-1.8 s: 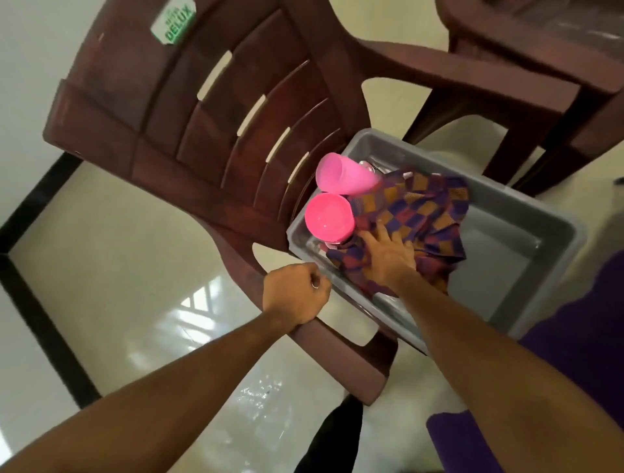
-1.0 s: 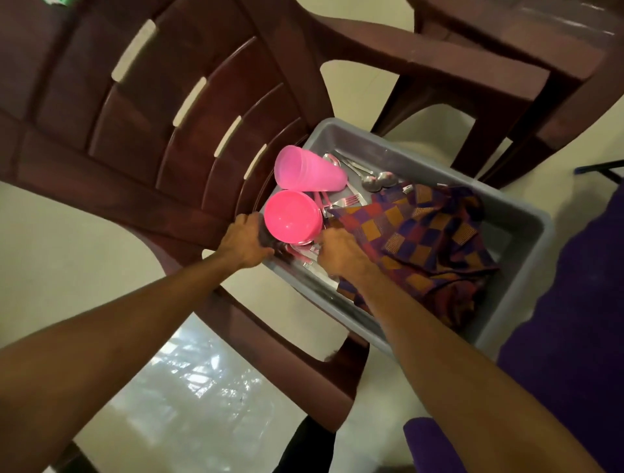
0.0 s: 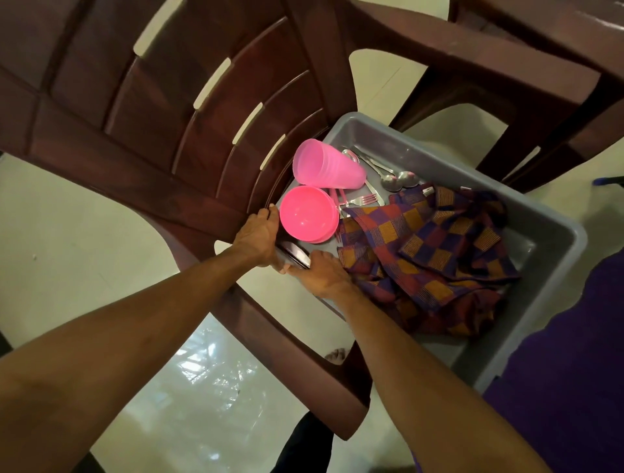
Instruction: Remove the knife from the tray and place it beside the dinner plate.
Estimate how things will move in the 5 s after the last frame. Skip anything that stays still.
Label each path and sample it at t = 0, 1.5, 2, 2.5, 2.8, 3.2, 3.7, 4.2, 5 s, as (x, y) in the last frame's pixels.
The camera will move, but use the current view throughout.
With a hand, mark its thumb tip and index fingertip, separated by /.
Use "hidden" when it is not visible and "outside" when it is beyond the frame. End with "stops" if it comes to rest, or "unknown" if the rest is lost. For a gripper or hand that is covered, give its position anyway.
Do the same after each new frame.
steel table knife: (296, 255) outside hidden hidden outside outside outside outside outside
steel table knife: hidden (563, 469) outside outside outside outside outside outside outside
steel table knife: hidden (563, 469) outside outside outside outside outside outside outside
steel table knife: hidden (563, 469) outside outside outside outside outside outside outside
left hand: (286, 270)/(270, 204) outside outside outside outside outside outside outside outside
right hand: (286, 264)/(312, 256) outside unknown

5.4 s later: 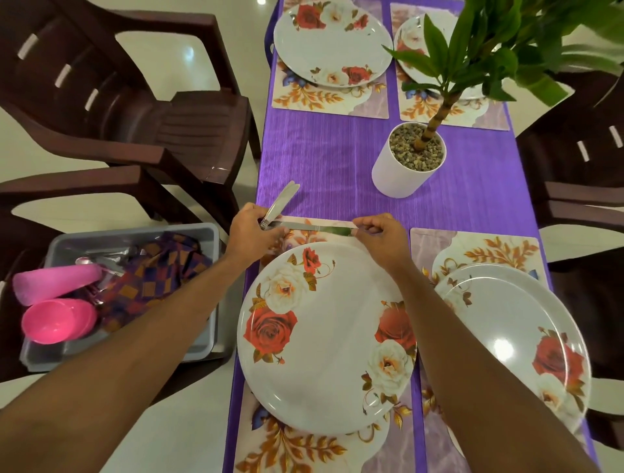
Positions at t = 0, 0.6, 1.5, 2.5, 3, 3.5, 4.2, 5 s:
steel table knife: (272, 215) (378, 279) (513, 330) (455, 240) stops
steel table knife: (272, 215) (360, 297) (460, 351) (423, 231) (423, 229) (421, 229) (419, 227) (472, 274)
steel table knife: (272, 215) (360, 297) (460, 351) (423, 231) (423, 229) (421, 229) (419, 227) (472, 274)
left hand: (284, 225)/(275, 218) (380, 282)/(383, 282) (488, 331)/(490, 329) (433, 245)/(422, 241) (430, 236)/(421, 233) (428, 236)/(420, 233) (427, 235)/(418, 230) (488, 266)/(491, 267)
right hand: (354, 229)/(356, 221) (411, 270)/(407, 262) (552, 324)/(549, 315) (492, 231)/(488, 229) (483, 238)/(482, 235) (495, 246)/(496, 239) (495, 246)/(493, 238) (524, 267)/(517, 263)

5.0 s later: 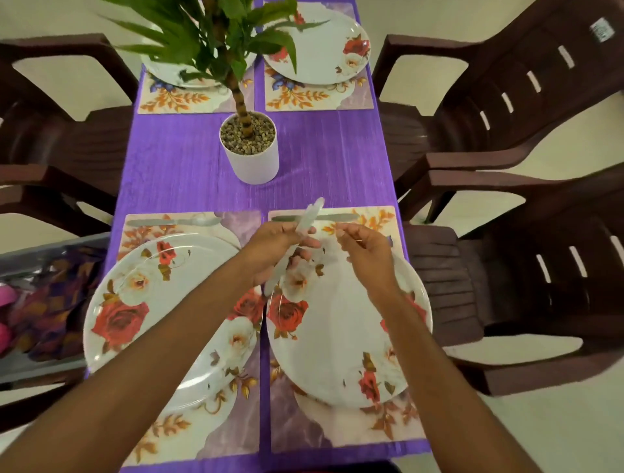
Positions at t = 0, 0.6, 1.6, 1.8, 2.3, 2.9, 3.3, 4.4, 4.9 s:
steel table knife: (294, 244) (338, 367) (152, 471) outside (155, 440) (455, 472) (592, 409) outside outside
steel table knife: (294, 244) (279, 406) (82, 433) (82, 423) (108, 447) (409, 445) (562, 382) outside outside
left hand: (306, 235)/(315, 235) (311, 385)/(313, 383) (110, 451)/(111, 451) (108, 446)/(109, 445) (134, 422)/(150, 391) (417, 415)/(430, 405) (579, 393)/(583, 388) outside outside
right hand: (341, 231)/(337, 228) (355, 352)/(355, 358) outside/(172, 462) outside/(136, 468) (151, 460)/(157, 449) outside (580, 422)/(570, 437) outside outside

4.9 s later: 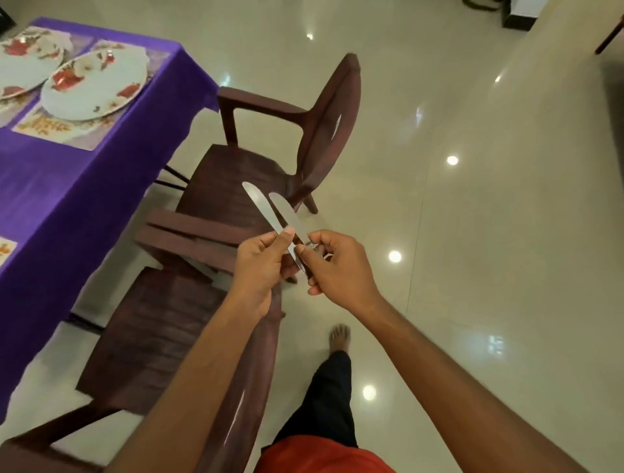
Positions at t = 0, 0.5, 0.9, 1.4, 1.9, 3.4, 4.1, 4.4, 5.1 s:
steel table knife: (300, 232) (351, 72) (350, 20) outside outside (132, 56) stops
steel table knife: (277, 226) (325, 83) (328, 35) (279, 3) outside (147, 59) (148, 58) (152, 58) (154, 59)
left hand: (291, 230)/(303, 242) (326, 74)/(338, 76) (336, 36)/(335, 30) outside outside (152, 53)/(152, 58) (150, 51)/(150, 61) (153, 53)/(150, 61) (155, 54)/(154, 64)
right hand: (300, 244)/(297, 251) (359, 63)/(351, 72) (356, 11)/(349, 15) outside outside (113, 46)/(107, 46) (115, 43)/(106, 44) (118, 46)/(111, 46) (119, 43)/(106, 48)

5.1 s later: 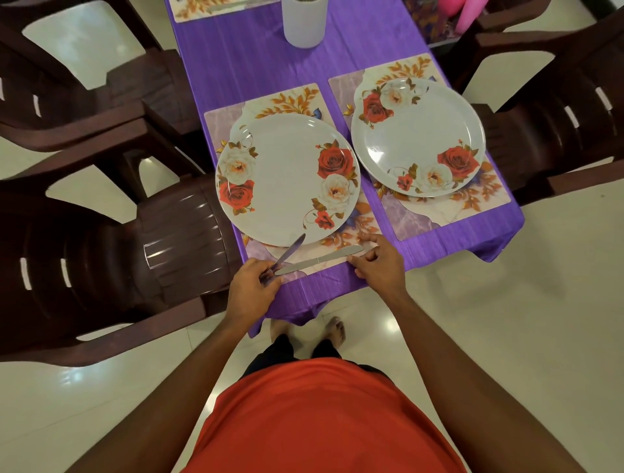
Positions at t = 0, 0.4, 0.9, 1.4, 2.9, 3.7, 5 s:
steel table knife: (322, 258) (321, 260) (322, 261) hidden (304, 268) stops
steel table knife: (276, 265) (276, 265) (279, 255) (325, 247) (514, 185) (461, 207) (474, 204)
left hand: (280, 274)/(274, 261) (279, 271)/(276, 262) (273, 263)/(286, 265) (324, 253)/(337, 251) (486, 215)/(490, 212) (414, 224)/(411, 215) (436, 221)/(428, 216)
right hand: (349, 256)/(363, 239) (354, 255)/(363, 248) (360, 246)/(365, 241) (347, 226)/(341, 229) (494, 184)/(485, 186) (461, 212)/(453, 203) (487, 207)/(482, 196)

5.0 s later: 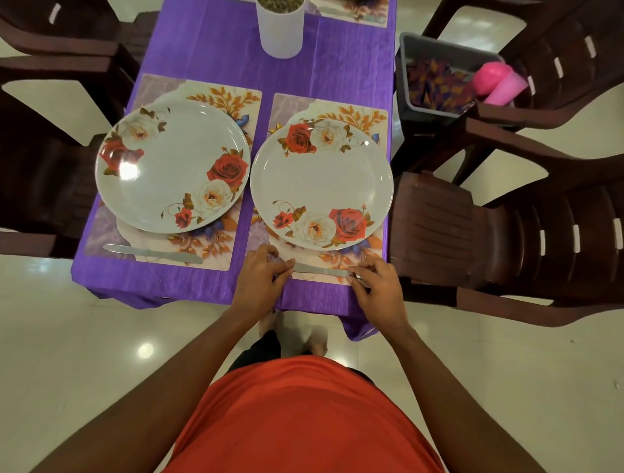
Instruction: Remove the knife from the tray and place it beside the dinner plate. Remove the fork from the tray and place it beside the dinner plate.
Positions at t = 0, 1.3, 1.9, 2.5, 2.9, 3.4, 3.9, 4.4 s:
checkered cloth: (439, 86) (439, 86) (439, 86) (439, 86) (439, 86) (439, 86) (424, 91) (424, 93)
steel table knife: (324, 271) (326, 271) (343, 265) hidden hidden hidden hidden hidden
left hand: (289, 270)/(288, 262) (288, 268)/(286, 257) (439, 247)/(438, 246) (467, 156)/(470, 157) (467, 91)/(466, 93) (463, 95)/(465, 96) (463, 104)/(468, 97) (454, 102)/(464, 87)
right hand: (353, 282)/(355, 270) (369, 275)/(370, 270) (450, 246)/(445, 240) (522, 148)/(517, 147) (517, 97)/(510, 94) (491, 108)/(481, 103) (483, 108)/(477, 113) (476, 105)/(475, 104)

